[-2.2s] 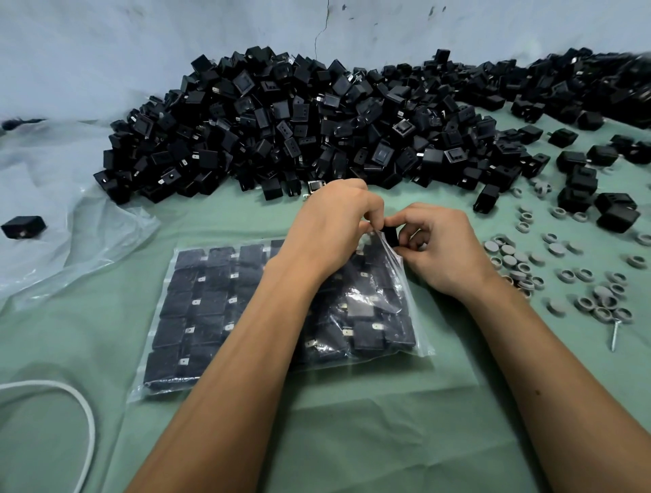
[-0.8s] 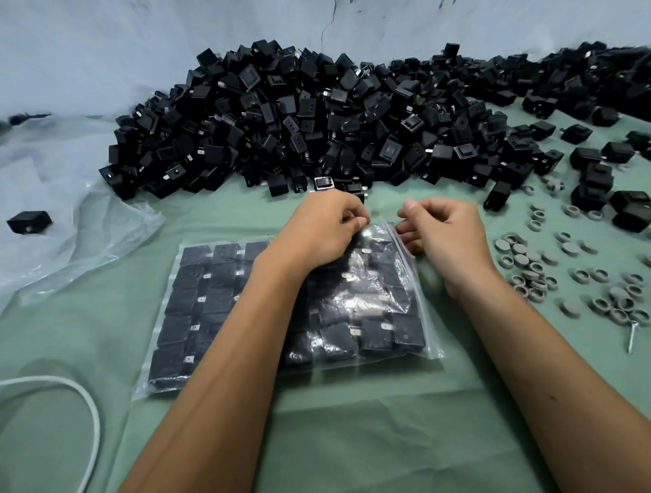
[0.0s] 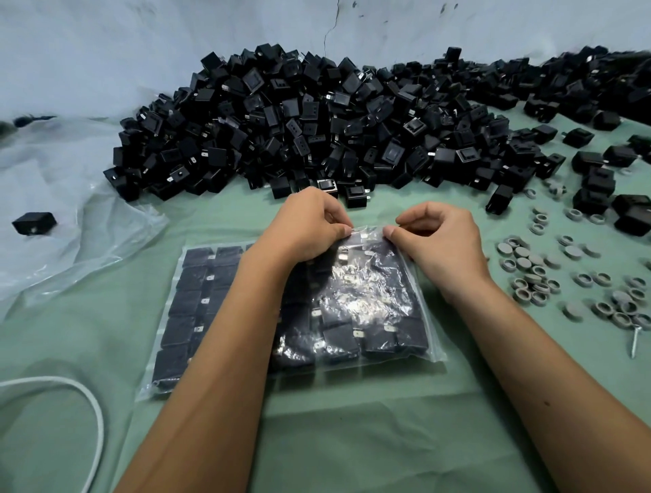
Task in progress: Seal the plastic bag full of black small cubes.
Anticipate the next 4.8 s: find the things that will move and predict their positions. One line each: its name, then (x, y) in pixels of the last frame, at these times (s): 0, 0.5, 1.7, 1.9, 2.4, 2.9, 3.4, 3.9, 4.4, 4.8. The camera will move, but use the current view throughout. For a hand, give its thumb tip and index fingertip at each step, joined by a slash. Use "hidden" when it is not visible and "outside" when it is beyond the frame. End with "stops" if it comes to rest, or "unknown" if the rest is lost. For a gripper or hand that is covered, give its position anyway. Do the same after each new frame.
black charger cube: (356, 195) (356, 195) (356, 195) (356, 195) (356, 195) (356, 195) (356, 195) (356, 195) (407, 206) (433, 231)
left hand: (350, 229)/(353, 231) (353, 228)/(359, 232) (357, 233)/(363, 233) (351, 231)/(361, 232) (361, 219)/(363, 227) (372, 229)/(366, 233) (386, 222)/(372, 214) (392, 241)/(364, 203) (393, 229)/(377, 204) (377, 230)/(408, 243)
right hand: (382, 225)/(398, 221) (382, 233)/(384, 215) (387, 232)/(393, 222) (379, 229)/(393, 221) (377, 227)/(394, 219) (399, 223)/(403, 227) (388, 229)/(401, 223) (379, 194)/(367, 188) (393, 214)/(397, 203) (410, 229)/(409, 215)

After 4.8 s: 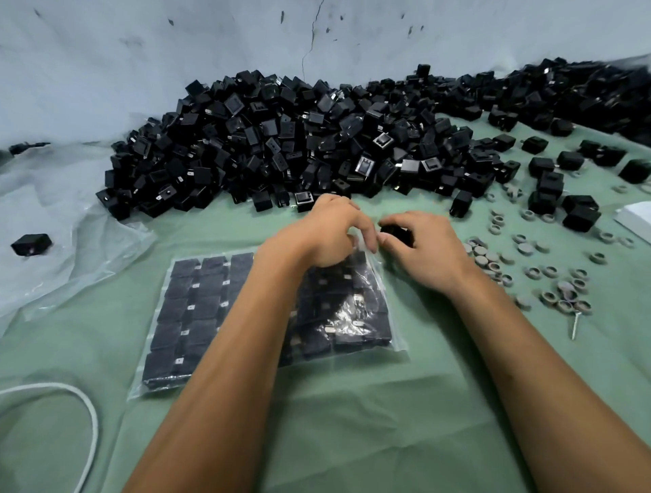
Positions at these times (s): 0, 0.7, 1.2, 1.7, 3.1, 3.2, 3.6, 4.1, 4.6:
left hand: (348, 237)/(377, 247) (357, 244)/(361, 237) (356, 244)/(362, 237) (360, 251)/(366, 246) (360, 249)/(366, 239) (360, 249)/(366, 239) (359, 247)/(366, 236) (343, 228)/(343, 217) (231, 211)/(242, 211)
right hand: (378, 234)/(378, 222) (371, 265)/(362, 237) (372, 236)/(357, 219) (426, 206)/(436, 195) (374, 247)/(360, 220) (381, 236)/(367, 213) (368, 232)/(352, 214) (396, 198)/(387, 204) (244, 217)/(221, 184)

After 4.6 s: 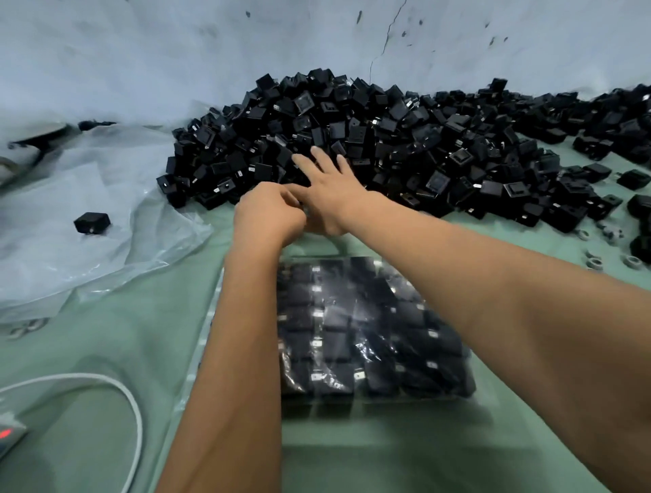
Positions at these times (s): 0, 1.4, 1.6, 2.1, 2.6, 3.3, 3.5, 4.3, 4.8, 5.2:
black charger cube: hidden (377, 228) (389, 215) (464, 268) hidden hidden hidden hidden hidden hidden
black charger cube: hidden hidden hidden (450, 240) (450, 240) (450, 240) (447, 243) (460, 275) hidden hidden
left hand: (292, 215)/(304, 216) (363, 214)/(381, 213) (370, 212)/(385, 210) (429, 275)/(446, 272) (432, 267)/(439, 258) (428, 270)/(435, 260) (427, 270)/(435, 261) (432, 263)/(438, 254) (407, 228)/(411, 222) (277, 170)/(280, 170)
right hand: (301, 222)/(282, 184) (373, 243)/(369, 210) (382, 227)/(377, 202) (465, 287)/(463, 255) (452, 291)/(461, 254) (464, 252)/(465, 244) (439, 264)/(433, 230) (441, 293)/(446, 264) (442, 287)/(447, 263) (460, 264)/(452, 249)

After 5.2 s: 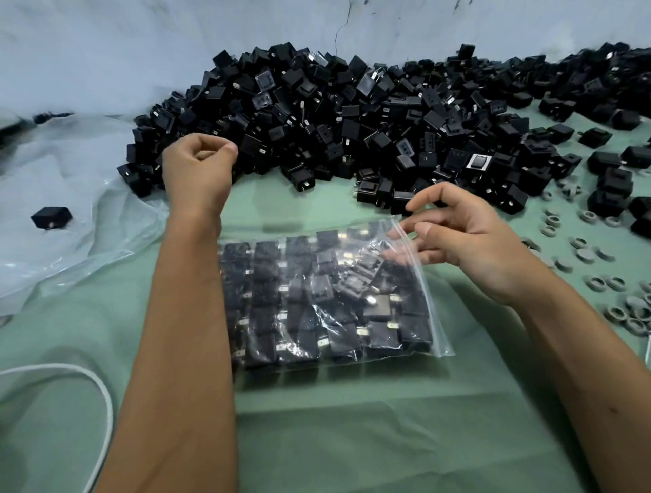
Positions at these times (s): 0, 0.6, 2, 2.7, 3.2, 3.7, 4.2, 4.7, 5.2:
black charger cube: (403, 202) (403, 202) hidden (422, 229) (413, 239) hidden hidden hidden hidden
left hand: (233, 147)/(236, 147) (374, 207)/(385, 201) (390, 235)/(425, 229) (395, 237)/(411, 235) (393, 229)/(396, 226) (288, 171)/(293, 174) (276, 180)/(278, 183) (289, 181)/(292, 182) (337, 196)/(339, 193)
right hand: (421, 229)/(411, 214) (424, 216)/(418, 206) (400, 230)/(394, 219) (405, 239)/(407, 214) (404, 259)/(401, 226) (424, 225)/(422, 208) (421, 222)/(417, 208) (417, 223)/(408, 206) (403, 229)/(414, 199)

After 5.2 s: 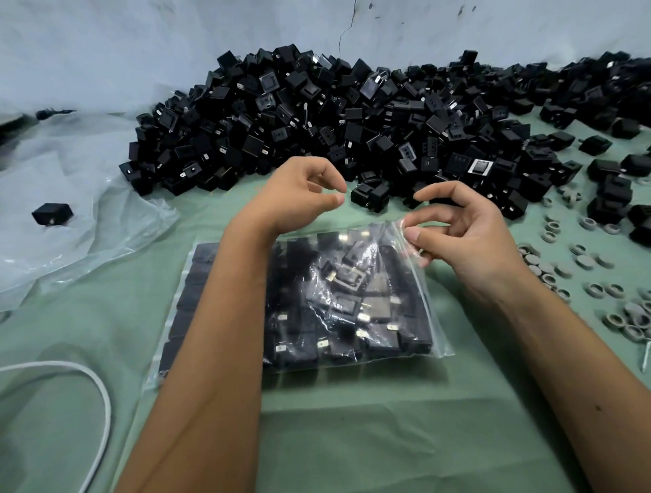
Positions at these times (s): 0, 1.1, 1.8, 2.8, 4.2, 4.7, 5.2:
black charger cube: (378, 197) (419, 224) (424, 239) hidden hidden hidden hidden
black charger cube: hidden hidden hidden hidden (435, 231) (419, 234) (407, 248)
left hand: (340, 198)/(341, 195) (376, 208)/(399, 214) (389, 229)/(422, 235) (398, 233)/(405, 229) (402, 237)/(409, 234) (398, 233)/(406, 227) (396, 230)/(400, 223)
right hand: (405, 232)/(416, 202) (408, 238)/(411, 210) (421, 223)/(417, 222) (397, 278)/(390, 257) (416, 233)/(415, 208) (403, 247)/(399, 219) (414, 258)/(406, 229)

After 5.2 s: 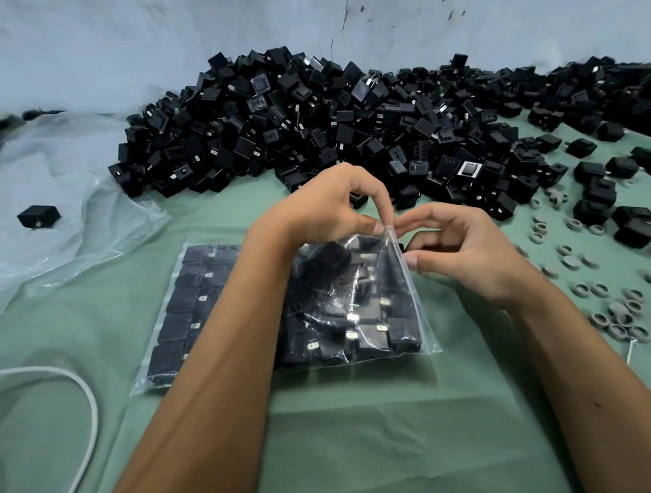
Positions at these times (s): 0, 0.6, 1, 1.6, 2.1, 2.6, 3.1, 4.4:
black charger cube: hidden hidden hidden hidden (417, 220) (409, 239) hidden hidden
left hand: (386, 232)/(390, 224) (387, 232)/(393, 226) (388, 234)/(395, 228) (382, 227)/(406, 228) (267, 179)/(293, 176) (350, 208)/(371, 203) (387, 232)/(398, 226) (283, 261)/(292, 231)
right hand: (404, 259)/(396, 231) (402, 254)/(399, 242) (403, 236)/(406, 232) (410, 230)/(394, 185) (395, 217)/(413, 215) (412, 259)/(408, 228) (400, 263)/(408, 234) (416, 227)/(415, 213)

